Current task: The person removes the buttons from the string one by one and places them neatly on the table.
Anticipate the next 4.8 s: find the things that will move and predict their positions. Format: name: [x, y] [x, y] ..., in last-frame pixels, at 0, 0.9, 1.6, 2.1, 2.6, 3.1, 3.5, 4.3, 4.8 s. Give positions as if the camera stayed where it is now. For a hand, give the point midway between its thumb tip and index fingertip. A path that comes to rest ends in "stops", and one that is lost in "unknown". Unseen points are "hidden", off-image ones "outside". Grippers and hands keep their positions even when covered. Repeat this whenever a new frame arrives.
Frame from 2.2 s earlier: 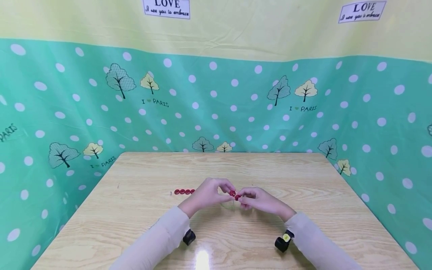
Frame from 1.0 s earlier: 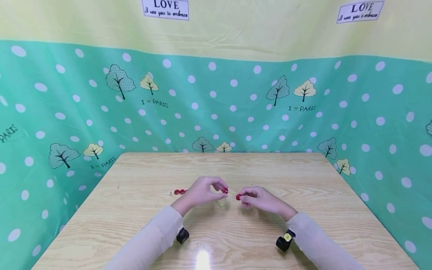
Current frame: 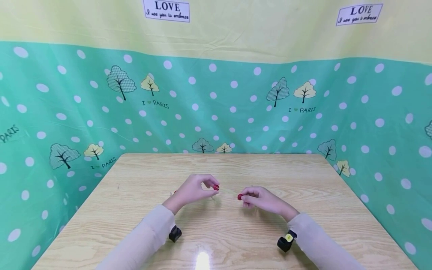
red button: [216, 187] [209, 185] [202, 182] [200, 181] [198, 180] [194, 180] [192, 181] [188, 181] [185, 181]
thin green string: [227, 192] [223, 191] [221, 190] [221, 190] [220, 190] [218, 190] stops
left hand: [215, 191] [208, 188] [202, 185] [199, 184] [197, 184] [194, 184] [191, 184] [187, 184] [184, 184]

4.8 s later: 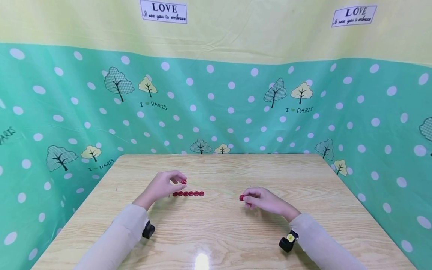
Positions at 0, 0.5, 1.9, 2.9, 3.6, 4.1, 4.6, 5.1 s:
red button: [184, 181] [182, 181] [182, 181] [175, 184] [169, 189] [169, 192] stops
thin green string: [213, 191] [213, 190] [213, 190] [222, 204] stops
left hand: [182, 185] [181, 185] [180, 184] [173, 187] [168, 192] stops

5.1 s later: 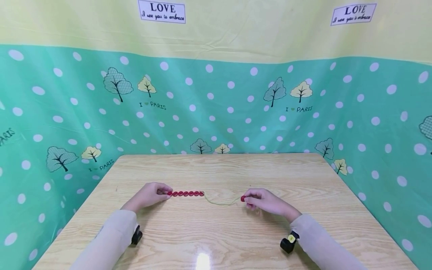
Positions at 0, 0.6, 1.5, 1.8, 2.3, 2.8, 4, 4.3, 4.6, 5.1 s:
red button: [243, 199] [243, 198] [242, 198] [240, 198] [239, 199] [238, 198] [237, 198] [237, 197] [236, 196] [233, 194]
left hand: [167, 196] [169, 195] [190, 189] [195, 189] [208, 193] [226, 196] [237, 201] [236, 201] [235, 199] [232, 198]

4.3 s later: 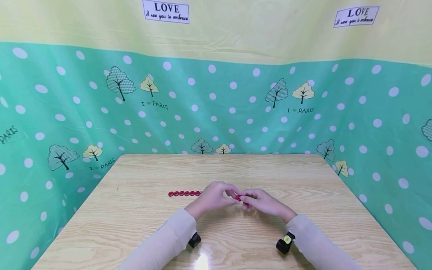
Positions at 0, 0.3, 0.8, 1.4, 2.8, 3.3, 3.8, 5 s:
red button: [238, 197] [238, 196] [235, 195] [231, 194] [216, 188] [208, 185] [200, 183] [185, 180]
thin green string: hidden hidden hidden hidden [226, 194] [223, 191] [220, 191] [215, 190]
left hand: [238, 201] [237, 200] [234, 199] [231, 197] [215, 191] [208, 188] [198, 185] [183, 183]

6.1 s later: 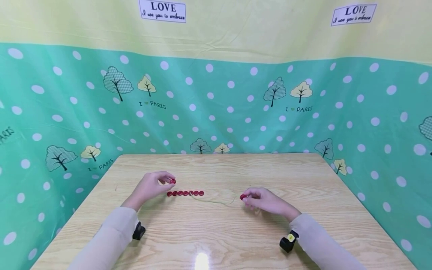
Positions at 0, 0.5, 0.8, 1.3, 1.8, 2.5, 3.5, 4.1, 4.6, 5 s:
red button: [173, 181] [165, 186] [163, 189] [163, 192] [163, 193] hidden [163, 193] stops
red button: [242, 197] [243, 196] [243, 196] [243, 196] [244, 196] [242, 195] [239, 196] [235, 195] stops
left hand: [170, 184] [163, 188] [160, 192] [160, 196] [160, 195] [174, 190] [219, 193] [233, 199] stops
right hand: [241, 202] [241, 201] [241, 201] [241, 200] [241, 201] [240, 199] [237, 200] stops

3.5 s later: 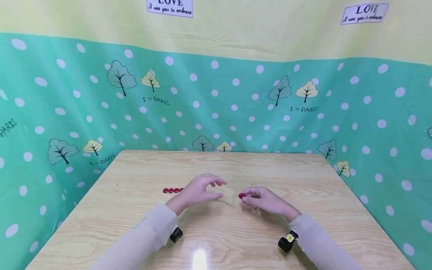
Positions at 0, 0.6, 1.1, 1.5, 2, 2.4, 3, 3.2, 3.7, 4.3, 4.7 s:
red button: [242, 196] [238, 195] [236, 196] [236, 193] [233, 192] [229, 189] [218, 183] [213, 181] [202, 176] [190, 173] [184, 174]
thin green string: [225, 202] hidden hidden hidden hidden hidden [226, 192] [224, 190] [220, 187] [213, 185] [212, 184]
left hand: [222, 192] [236, 198] [235, 198] [235, 197] [233, 195] [229, 193] [216, 187] [213, 186] [201, 180] [188, 177] [182, 177]

